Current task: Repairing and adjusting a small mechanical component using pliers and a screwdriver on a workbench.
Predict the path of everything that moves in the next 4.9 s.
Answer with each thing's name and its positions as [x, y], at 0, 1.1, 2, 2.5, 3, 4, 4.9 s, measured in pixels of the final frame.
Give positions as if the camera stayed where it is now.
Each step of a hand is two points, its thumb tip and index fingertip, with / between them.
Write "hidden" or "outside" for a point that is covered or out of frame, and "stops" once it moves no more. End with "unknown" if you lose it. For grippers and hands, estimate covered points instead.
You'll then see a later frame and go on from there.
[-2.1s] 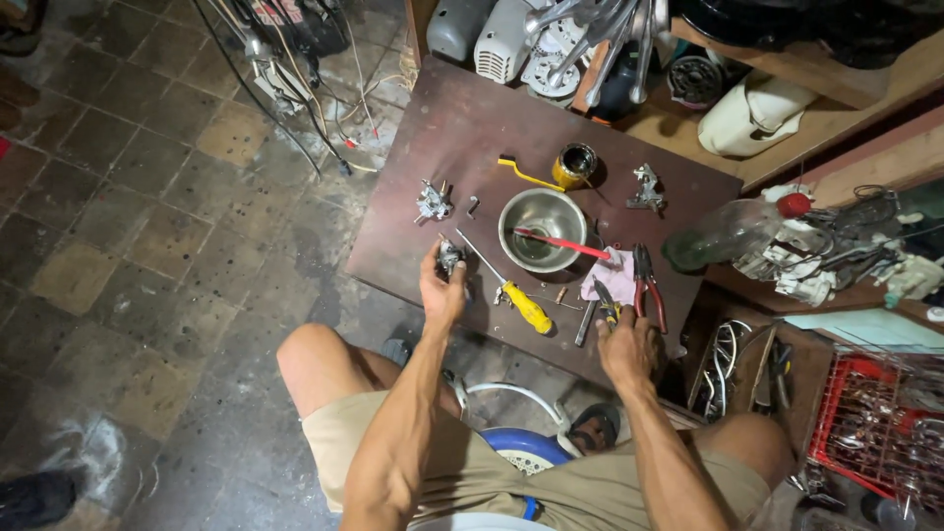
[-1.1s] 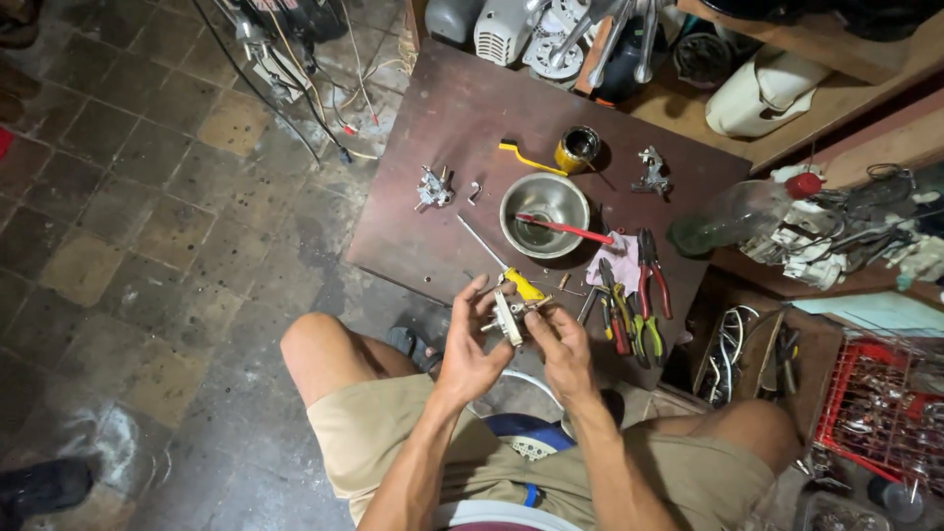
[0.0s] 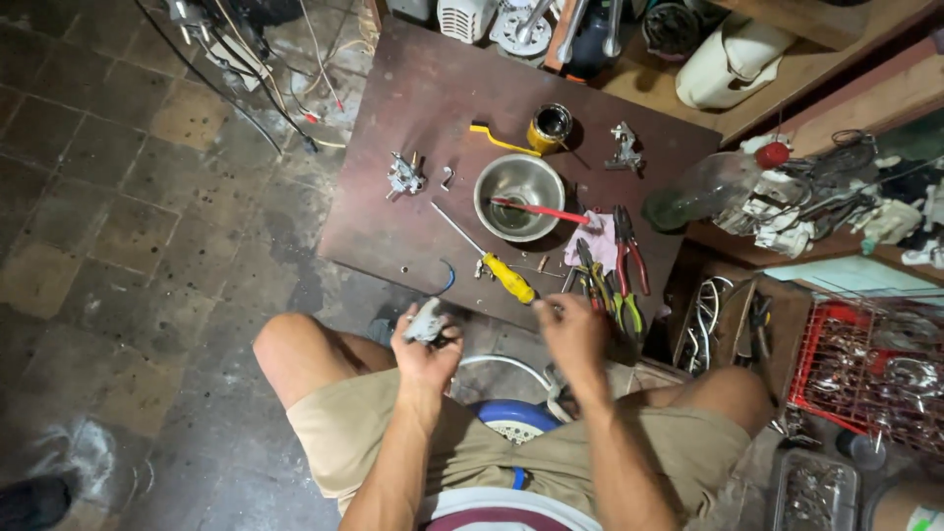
metal valve body with black end: [428, 324] [426, 288] [442, 292] [454, 297] [462, 290] [461, 317] [454, 293]
red-handled screwdriver: [596, 299] [598, 338] [509, 389] [507, 382] [503, 370] [497, 407] [463, 342]
left hand: [414, 304]/[430, 308] [376, 251]/[409, 269] [430, 259]/[435, 272] [445, 260]/[455, 275] [435, 264]/[452, 260] [427, 269]/[456, 294] [442, 258]/[449, 277]
right hand: [538, 304]/[545, 302] [600, 320]/[598, 317] [505, 392]/[503, 359] [502, 382]/[497, 350] [512, 381]/[505, 348] [507, 418]/[499, 391] [473, 353]/[471, 339]

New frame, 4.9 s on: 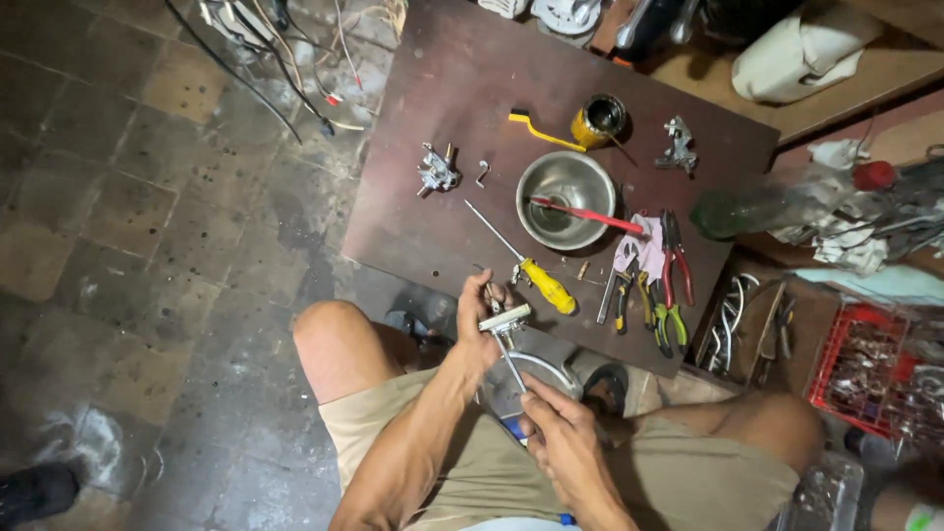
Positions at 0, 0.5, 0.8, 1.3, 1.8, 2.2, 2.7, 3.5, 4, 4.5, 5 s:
metal valve body with black end: [501, 314] [499, 292] [506, 293] [525, 292] [503, 270] [485, 259] [487, 255] [481, 253] [476, 249] stops
red-handled screwdriver: [527, 395] [516, 364] [525, 364] [552, 342] [556, 313] [568, 304] [569, 284] [566, 276] [567, 260] stops
left hand: [489, 272]/[497, 296] [486, 255]/[494, 277] [490, 253]/[499, 273] [507, 256]/[517, 272] [469, 236]/[498, 253] [439, 234]/[474, 246] [460, 239]/[474, 243] [460, 240]/[472, 240] [458, 236]/[465, 237] stops
right hand: [527, 396]/[521, 372] [513, 366]/[515, 352] [519, 366]/[523, 350] [564, 370]/[552, 335] [554, 322]/[568, 325] [524, 294]/[535, 300] [525, 280]/[532, 284] [516, 275]/[520, 281] [513, 265]/[515, 263] [511, 259]/[513, 251] [501, 270]/[510, 255]

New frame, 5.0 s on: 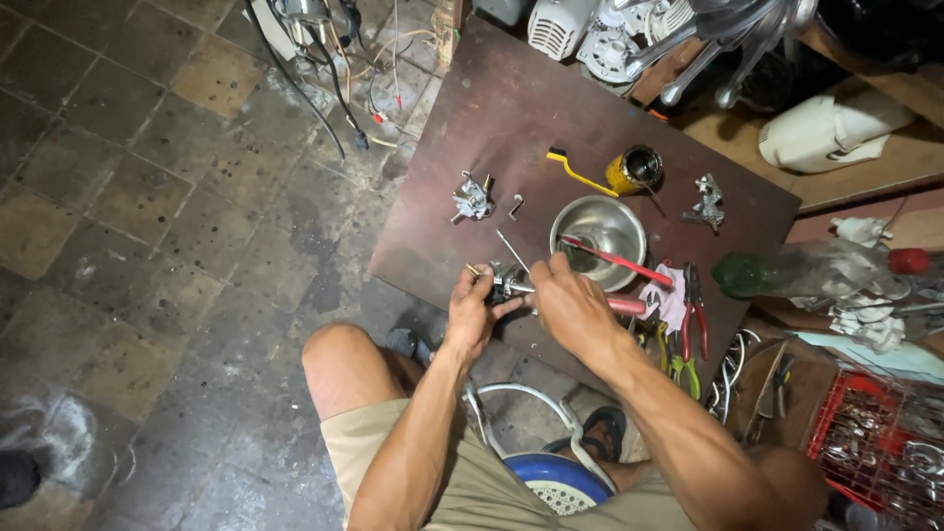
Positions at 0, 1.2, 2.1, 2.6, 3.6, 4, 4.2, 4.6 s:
metal valve body with black end: [503, 282] [483, 263] [496, 292] [500, 294] [472, 291] [476, 291] [497, 290] [505, 285]
red-handled screwdriver: [596, 301] [562, 321] [542, 381] [539, 366] [495, 352] [497, 350] [529, 343] [563, 326]
left hand: [490, 269]/[493, 268] [495, 263]/[481, 259] [481, 267]/[495, 268] [479, 267]/[508, 277] [450, 275]/[458, 280] [447, 272]/[461, 281] [467, 269]/[482, 280] [473, 267]/[494, 271]
right hand: [530, 306]/[539, 292] [544, 320]/[547, 310] [533, 386]/[530, 354] [529, 373]/[527, 343] [495, 350]/[493, 338] [495, 353]/[487, 338] [528, 361]/[523, 341] [550, 326]/[556, 323]

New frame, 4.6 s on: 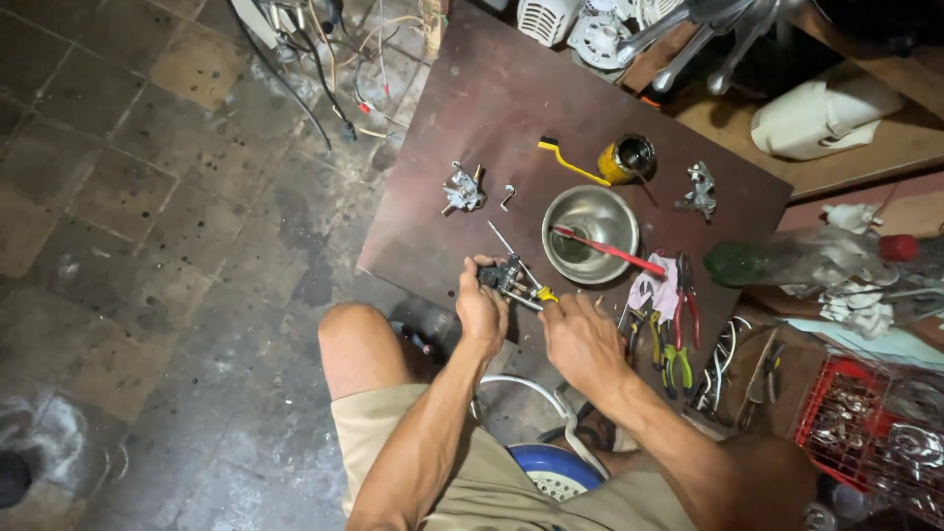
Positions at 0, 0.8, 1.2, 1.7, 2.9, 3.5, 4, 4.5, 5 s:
metal valve body with black end: [499, 276] [496, 273] [499, 274] [496, 269] [488, 244] [485, 259] [501, 261] [496, 256] [507, 255]
red-handled screwdriver: [558, 317] [583, 291] [585, 301] [583, 295] [567, 338] [619, 323] [647, 331] stops
left hand: [466, 259]/[487, 263] [465, 258]/[484, 259] [465, 261]/[485, 259] [459, 258]/[479, 256] [487, 245]/[489, 235] [444, 249]/[468, 242] [463, 250]/[486, 243] [465, 240]/[491, 236] [476, 241]/[502, 236]
right hand: [544, 317]/[550, 314] [538, 297]/[544, 292] [537, 298]/[539, 291] [527, 298]/[531, 285] [543, 330]/[546, 321] [596, 319]/[606, 300] [502, 283]/[519, 244] [521, 281]/[526, 248] [514, 274]/[526, 250]

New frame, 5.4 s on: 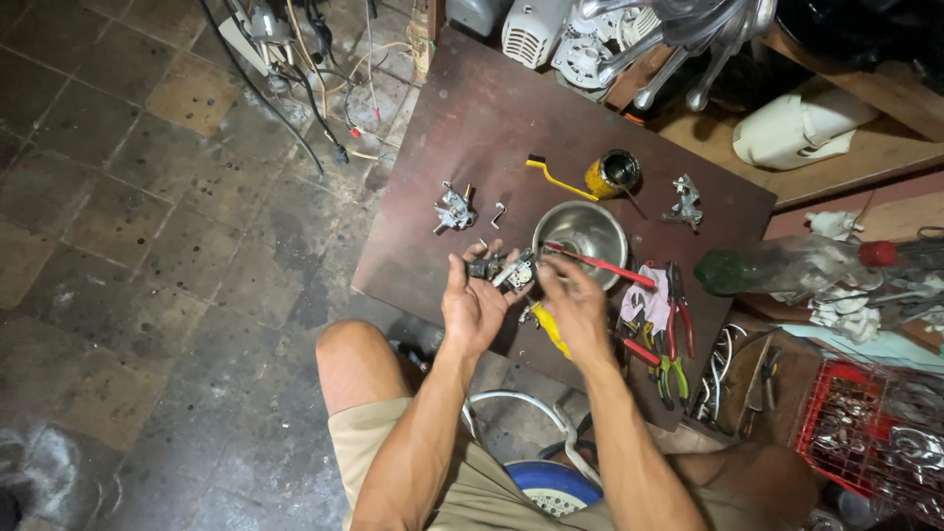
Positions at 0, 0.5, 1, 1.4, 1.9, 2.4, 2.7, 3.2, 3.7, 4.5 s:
small brass valve plug: hidden hidden hidden hidden hidden hidden [537, 275] [582, 277] [596, 275] hidden
left hand: [450, 255]/[479, 249] [460, 260]/[489, 254] [463, 260]/[492, 251] [455, 258]/[484, 249] [466, 261]/[495, 252] [466, 269]/[496, 259] [443, 262]/[472, 250] [440, 260]/[468, 250] [439, 262]/[465, 251] [455, 256]/[485, 249]
right hand: [544, 268]/[544, 256] [542, 281]/[550, 260] [504, 284]/[512, 270] [567, 266]/[568, 257] [510, 274]/[509, 276] [515, 283]/[512, 281] [542, 280]/[539, 268] [595, 270]/[582, 274] [611, 275]/[591, 285] [563, 285]/[560, 281]

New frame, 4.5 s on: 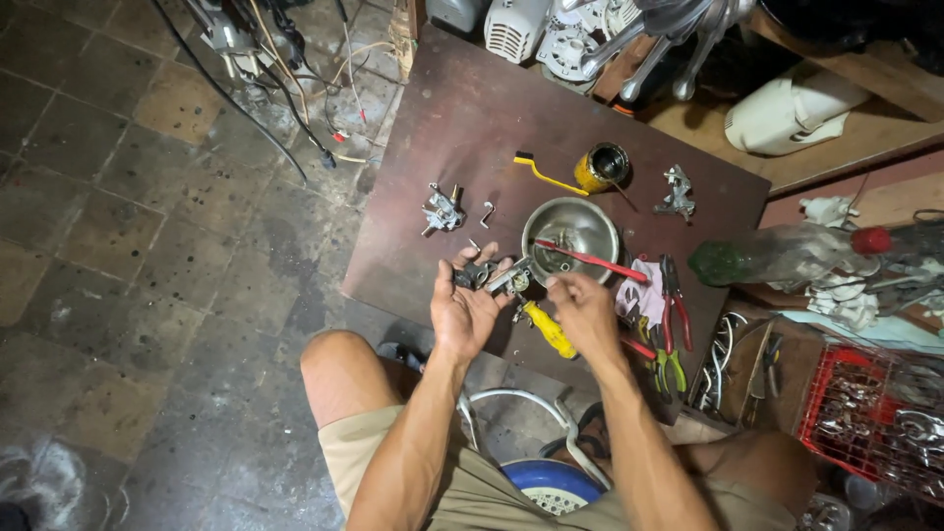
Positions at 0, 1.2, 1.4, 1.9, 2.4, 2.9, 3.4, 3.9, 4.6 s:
metal valve body with black end: [474, 274] [483, 267] [481, 265] [467, 284] [530, 221] [549, 221] [530, 225] [547, 268] [532, 270]
silver metal valve cap with bracket: [510, 277] [508, 300] [562, 272] [552, 271] hidden hidden hidden hidden hidden
left hand: [441, 260]/[470, 252] [447, 260]/[477, 250] [444, 255]/[474, 246] [433, 277]/[457, 272] [482, 218]/[522, 202] [494, 217]/[544, 208] [495, 215]/[522, 206] [575, 264]/[567, 256] [520, 272]/[526, 250]
right hand: [551, 286]/[549, 281] [517, 310]/[518, 301] [588, 276]/[585, 283] [562, 284]/[570, 281] [588, 273]/[610, 272] [607, 258]/[616, 248] [578, 269]/[583, 266] [589, 261]/[590, 254] [651, 391]/[676, 371]

